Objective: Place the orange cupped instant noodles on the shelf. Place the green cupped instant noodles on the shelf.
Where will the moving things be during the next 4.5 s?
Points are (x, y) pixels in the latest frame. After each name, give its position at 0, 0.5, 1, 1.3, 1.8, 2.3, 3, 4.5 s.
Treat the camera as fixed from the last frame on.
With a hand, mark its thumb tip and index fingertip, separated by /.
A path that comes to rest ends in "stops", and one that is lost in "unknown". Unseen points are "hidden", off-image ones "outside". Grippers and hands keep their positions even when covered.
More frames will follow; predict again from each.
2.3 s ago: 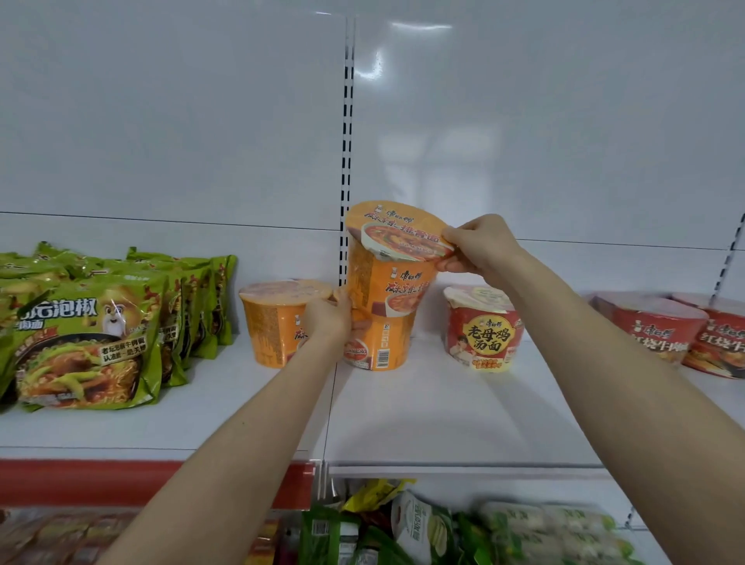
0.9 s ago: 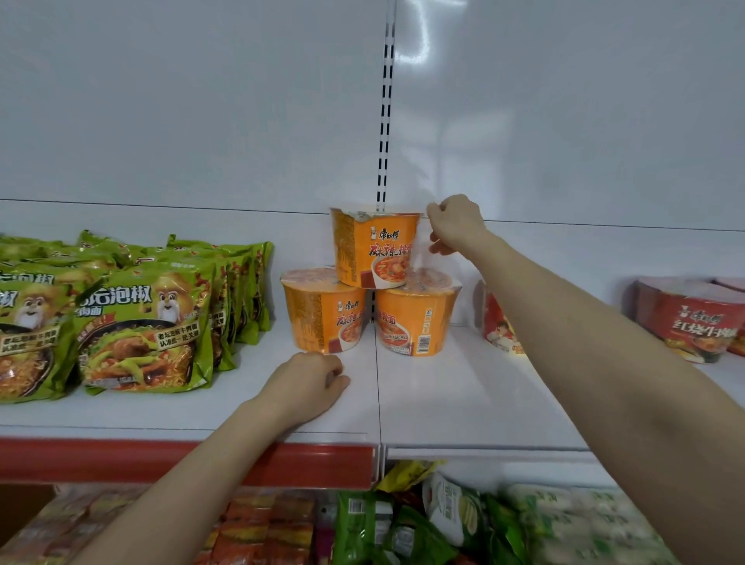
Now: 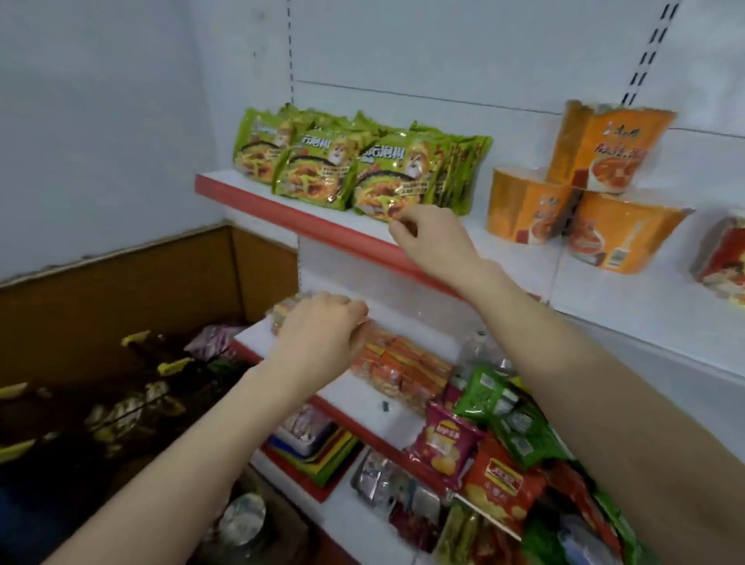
green noodle cup: (242, 520) (242, 520) (242, 520) (242, 520) (242, 520) (242, 520) (236, 521) (324, 478)
green noodle cup: hidden hidden hidden hidden hidden hidden (235, 562) (209, 517)
left hand: (373, 319)/(354, 330) (78, 473)/(83, 470) (47, 523)/(49, 524) (113, 529)/(112, 536) (168, 547)/(163, 554) outside (227, 561)/(225, 562) (179, 482)/(184, 485)
right hand: (396, 218)/(400, 234) (157, 356)/(167, 365) (163, 435)/(173, 447) (215, 452)/(223, 460) (233, 490)/(239, 495) (257, 519)/(262, 532) (255, 512)/(259, 522) (378, 494)/(373, 536)

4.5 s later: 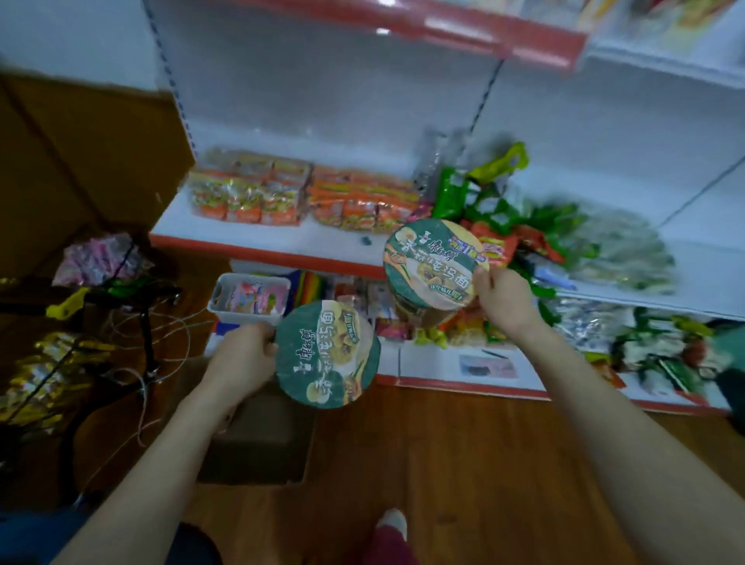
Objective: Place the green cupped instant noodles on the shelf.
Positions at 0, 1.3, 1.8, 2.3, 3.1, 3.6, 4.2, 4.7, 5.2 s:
green noodle cup: (434, 270) outside outside outside outside outside outside outside outside
green noodle cup: (327, 354) outside outside outside outside outside outside outside outside
left hand: (277, 343)/(280, 345) outside outside outside outside outside outside outside outside
right hand: (480, 264)/(482, 295) outside outside outside outside outside outside outside outside

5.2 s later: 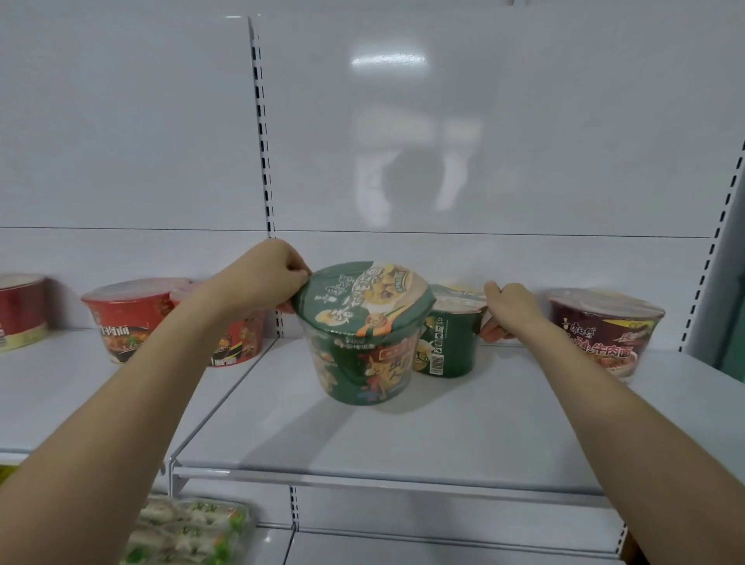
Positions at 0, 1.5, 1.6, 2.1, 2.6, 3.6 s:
green noodle cup: (363, 332) (392, 262) (399, 260) stops
left hand: (301, 271)/(313, 286) (336, 208)/(336, 230) (335, 206)/(326, 225) (176, 365)/(170, 364) unknown
right hand: (492, 282)/(486, 315) (489, 352)/(486, 363) (480, 353)/(478, 366) (283, 352)/(291, 362) outside outside

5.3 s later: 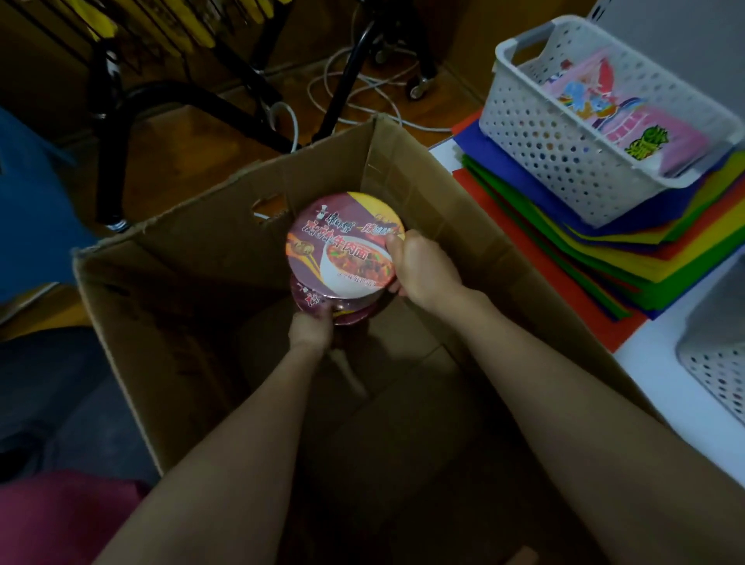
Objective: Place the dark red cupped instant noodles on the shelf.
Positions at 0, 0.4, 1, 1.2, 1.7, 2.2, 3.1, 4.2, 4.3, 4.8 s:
left hand: (325, 304)/(317, 318) (322, 322)/(314, 334) unknown

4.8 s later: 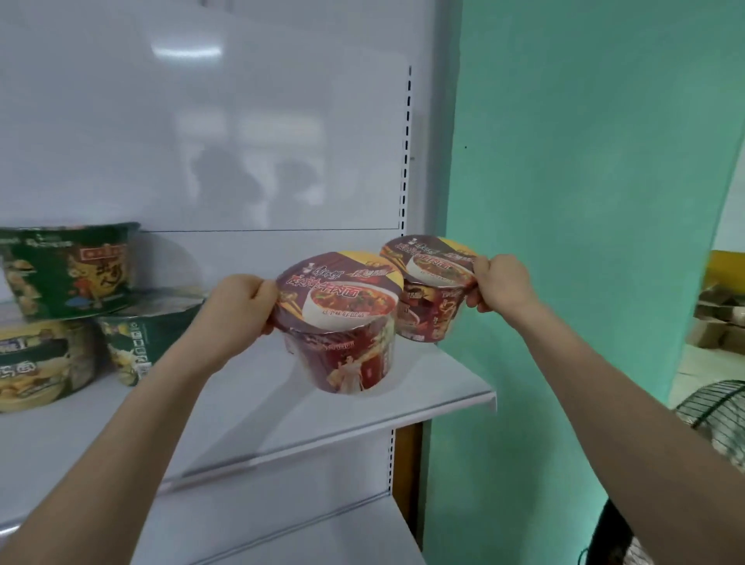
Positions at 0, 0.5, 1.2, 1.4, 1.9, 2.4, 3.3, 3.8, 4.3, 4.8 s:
dark red noodle cup: (428, 287) (413, 302) (390, 312) (384, 310) (383, 310) (374, 312) (374, 312) (369, 312) (372, 312) (373, 307)
dark red noodle cup: (339, 319) (334, 306) (292, 307) (290, 291) (327, 239) (338, 252) (332, 255) (335, 256) stops
left hand: (270, 280)/(272, 317) (277, 265)/(283, 302) (239, 264)/(235, 296) (230, 250)/(240, 279) (270, 208)/(285, 227) (292, 214)/(302, 227) (284, 223)/(296, 229) (287, 222)/(300, 234) (288, 206)/(301, 234) (325, 237)/(305, 253)
right hand: (480, 256)/(472, 294) (456, 268)/(455, 294) (423, 272)/(425, 295) (410, 277)/(419, 291) (409, 277)/(418, 291) (400, 278)/(405, 289) (402, 280)/(406, 287) (397, 280)/(400, 289) (406, 270)/(405, 293) (420, 254)/(418, 262)

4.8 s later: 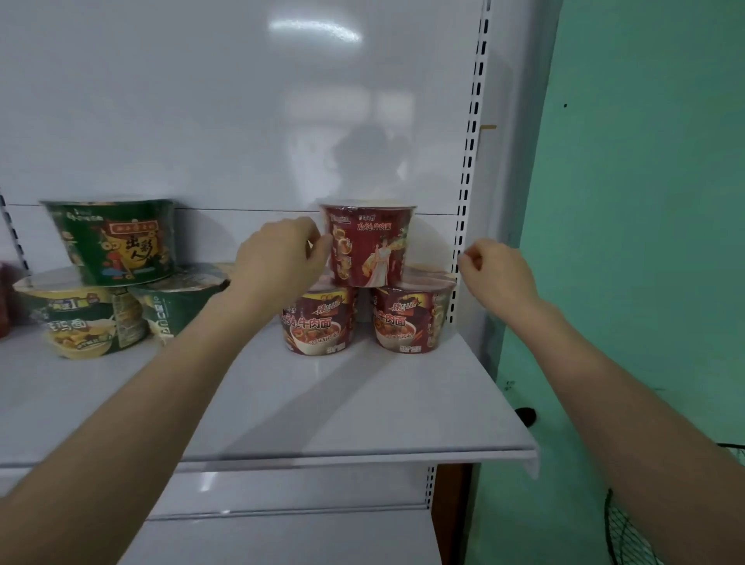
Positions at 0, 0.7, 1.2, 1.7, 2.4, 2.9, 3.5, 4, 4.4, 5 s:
left hand: (329, 223)/(311, 241) (25, 437)/(21, 440) unknown
right hand: (466, 251)/(465, 260) (134, 299)/(148, 309) outside unknown

